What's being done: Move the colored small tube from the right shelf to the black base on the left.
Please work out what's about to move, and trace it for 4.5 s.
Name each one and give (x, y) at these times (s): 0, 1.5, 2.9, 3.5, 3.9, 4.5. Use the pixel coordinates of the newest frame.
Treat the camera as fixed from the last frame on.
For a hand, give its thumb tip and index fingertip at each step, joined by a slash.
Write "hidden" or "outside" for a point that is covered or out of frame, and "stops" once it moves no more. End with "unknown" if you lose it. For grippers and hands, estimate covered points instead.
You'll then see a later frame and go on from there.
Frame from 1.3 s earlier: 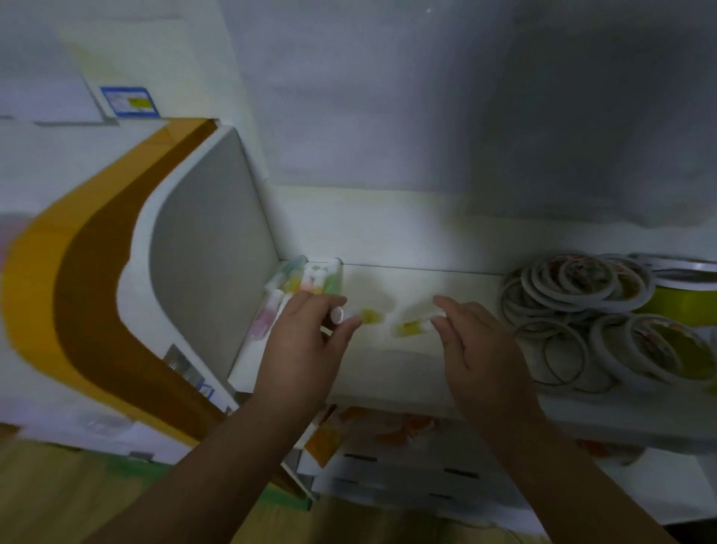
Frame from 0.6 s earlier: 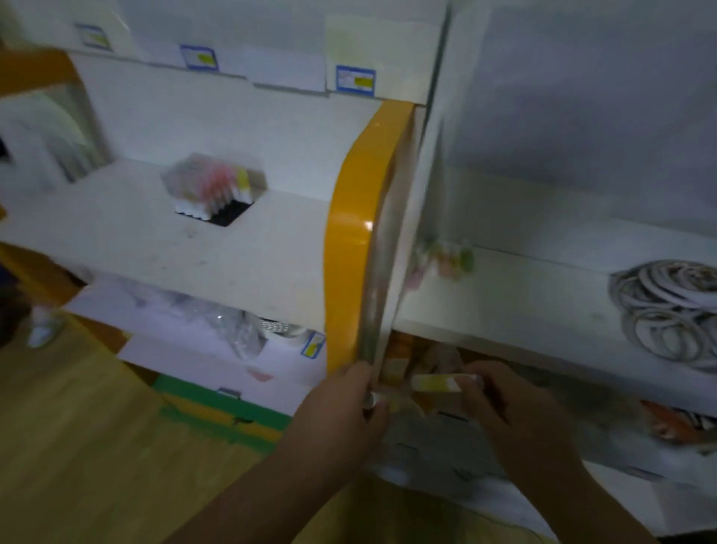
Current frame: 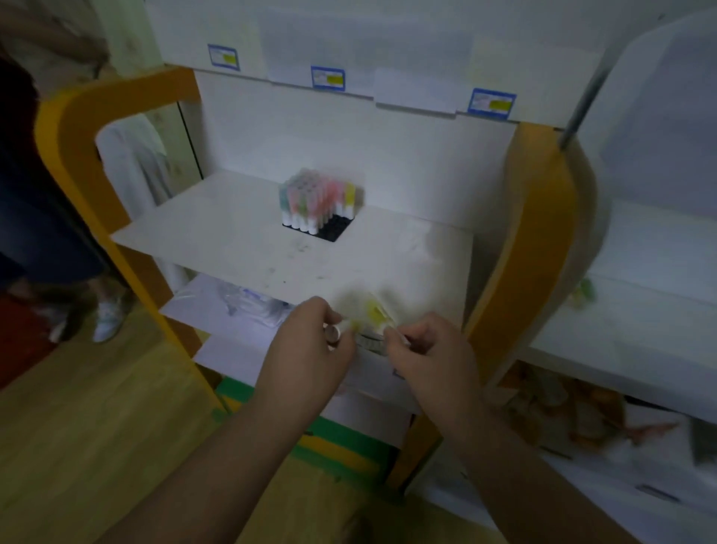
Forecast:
yellow tube with white cap: (338, 330) (332, 167) hidden hidden hidden hidden
yellow tube with white cap: (380, 316) (346, 181) (340, 191) (335, 180) hidden hidden
left hand: (352, 325)/(338, 326) (336, 171)/(339, 151) (328, 182)/(330, 188) (328, 179)/(340, 170) (361, 242)/(380, 229) (549, 465)/(584, 427)
right hand: (388, 332)/(403, 349) (346, 201)/(352, 193) (345, 216)/(350, 217) (341, 218)/(360, 209) (378, 289)/(398, 269) (576, 518)/(609, 488)

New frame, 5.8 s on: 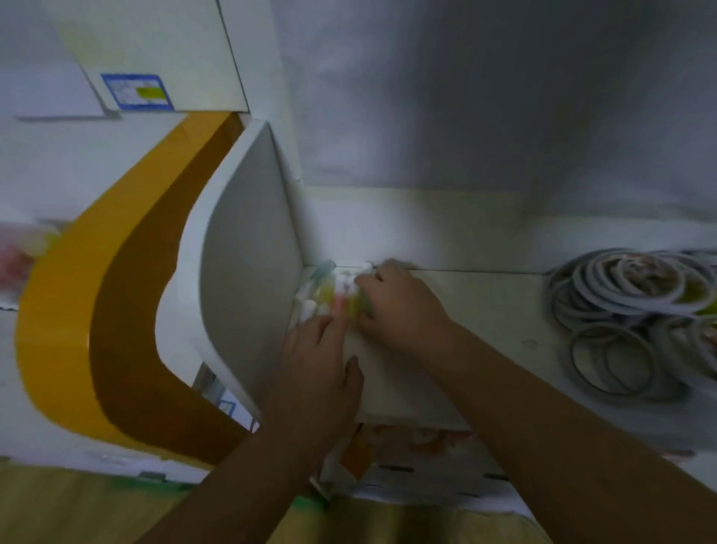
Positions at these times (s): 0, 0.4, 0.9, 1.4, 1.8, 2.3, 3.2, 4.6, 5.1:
yellow tube with white cap: hidden (375, 299) (375, 299) (369, 329) (321, 422) outside (12, 312) (65, 255) hidden
green tube with white cap: hidden (398, 292) (492, 325) (448, 327) (361, 427) outside outside (18, 257) (26, 255)
left hand: (352, 357)/(343, 313) (381, 325)/(364, 299) (387, 319)/(377, 319) (398, 340)/(388, 344) (317, 480)/(288, 488) outside outside outside outside
right hand: (361, 315)/(363, 289) (397, 297)/(394, 284) (484, 337)/(498, 325) (440, 339)/(443, 337) (348, 438)/(363, 456) outside outside (9, 261)/(27, 247) (26, 265)/(32, 261)

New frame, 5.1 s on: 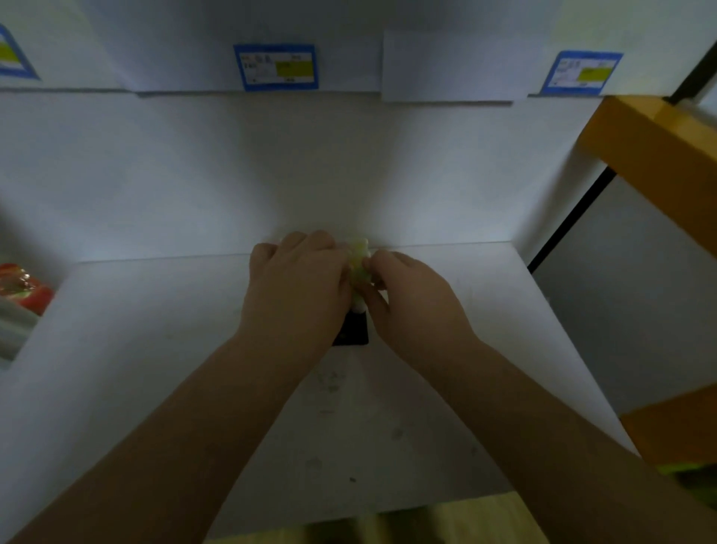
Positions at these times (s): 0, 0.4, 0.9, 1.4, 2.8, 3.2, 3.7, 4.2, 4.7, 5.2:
left hand: (343, 276)/(344, 279) (339, 276)/(345, 279) (437, 323)/(434, 284) outside outside outside outside outside outside outside
right hand: (364, 286)/(369, 281) (368, 290)/(369, 284) (481, 346)/(477, 306) outside outside outside outside outside outside outside

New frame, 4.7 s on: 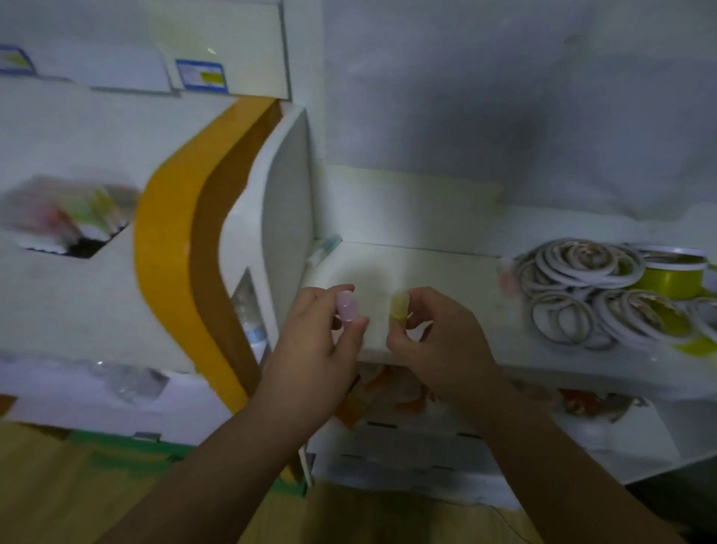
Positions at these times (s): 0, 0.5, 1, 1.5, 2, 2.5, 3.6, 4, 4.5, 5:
purple tube with white cap: (346, 305) (37, 430) outside (9, 214) (54, 212) hidden hidden hidden hidden hidden
yellow tube with white cap: (399, 307) (147, 431) (12, 315) (49, 225) (55, 208) (48, 211) (40, 207) (26, 212) hidden hidden
left hand: (362, 310)/(358, 297) (53, 443)/(54, 388) outside (4, 210)/(11, 216) (41, 206)/(54, 206) (42, 210)/(52, 205) (42, 217)/(40, 217) (17, 218)/(37, 202) (43, 337)/(79, 314) (191, 504)/(231, 468)
right hand: (389, 320)/(396, 319) (126, 453)/(147, 453) (1, 323)/(18, 327) (46, 234)/(50, 233) (57, 218)/(62, 213) (57, 223)/(60, 213) (52, 221)/(66, 222) (53, 233)/(69, 220) (67, 366)/(80, 350) outside

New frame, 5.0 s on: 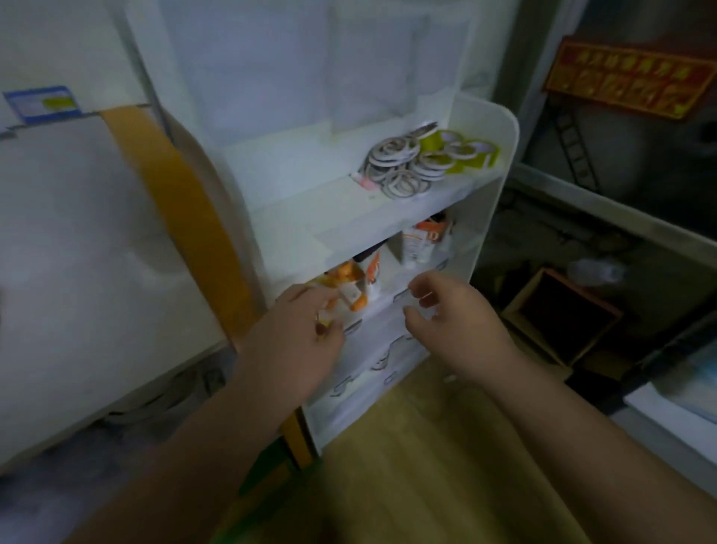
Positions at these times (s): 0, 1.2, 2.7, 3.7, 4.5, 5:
pink tube with white cap: (364, 182) (364, 182) (352, 181) (315, 285) (48, 339) outside
blue-green tube with white cap: hidden (268, 186) (313, 171) (276, 288) outside outside
left hand: (338, 313)/(341, 289) (351, 191)/(344, 179) (309, 183)/(296, 177) (283, 298)/(267, 291) outside outside
right hand: (404, 304)/(406, 282) (367, 183)/(368, 176) (353, 180)/(355, 177) (309, 292)/(328, 281) (32, 350)/(53, 342) outside

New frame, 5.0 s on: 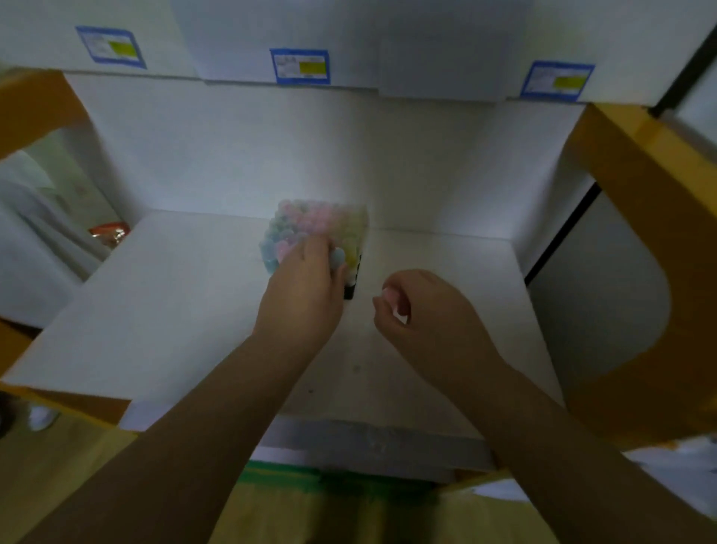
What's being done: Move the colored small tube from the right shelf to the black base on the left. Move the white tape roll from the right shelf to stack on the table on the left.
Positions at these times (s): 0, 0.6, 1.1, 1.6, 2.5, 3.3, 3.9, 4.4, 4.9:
pink tube with white cap: (391, 298) (372, 282) (348, 262) (338, 270) hidden hidden hidden hidden hidden
left hand: (341, 257)/(335, 255) (323, 270)/(324, 265) (319, 271)/(324, 271) (316, 271)/(327, 265) (343, 293)/(354, 268) outside outside outside outside
right hand: (380, 298)/(388, 307) (366, 280)/(369, 282) (346, 259)/(352, 254) (342, 263)/(337, 254) (404, 309)/(412, 275) outside outside outside outside

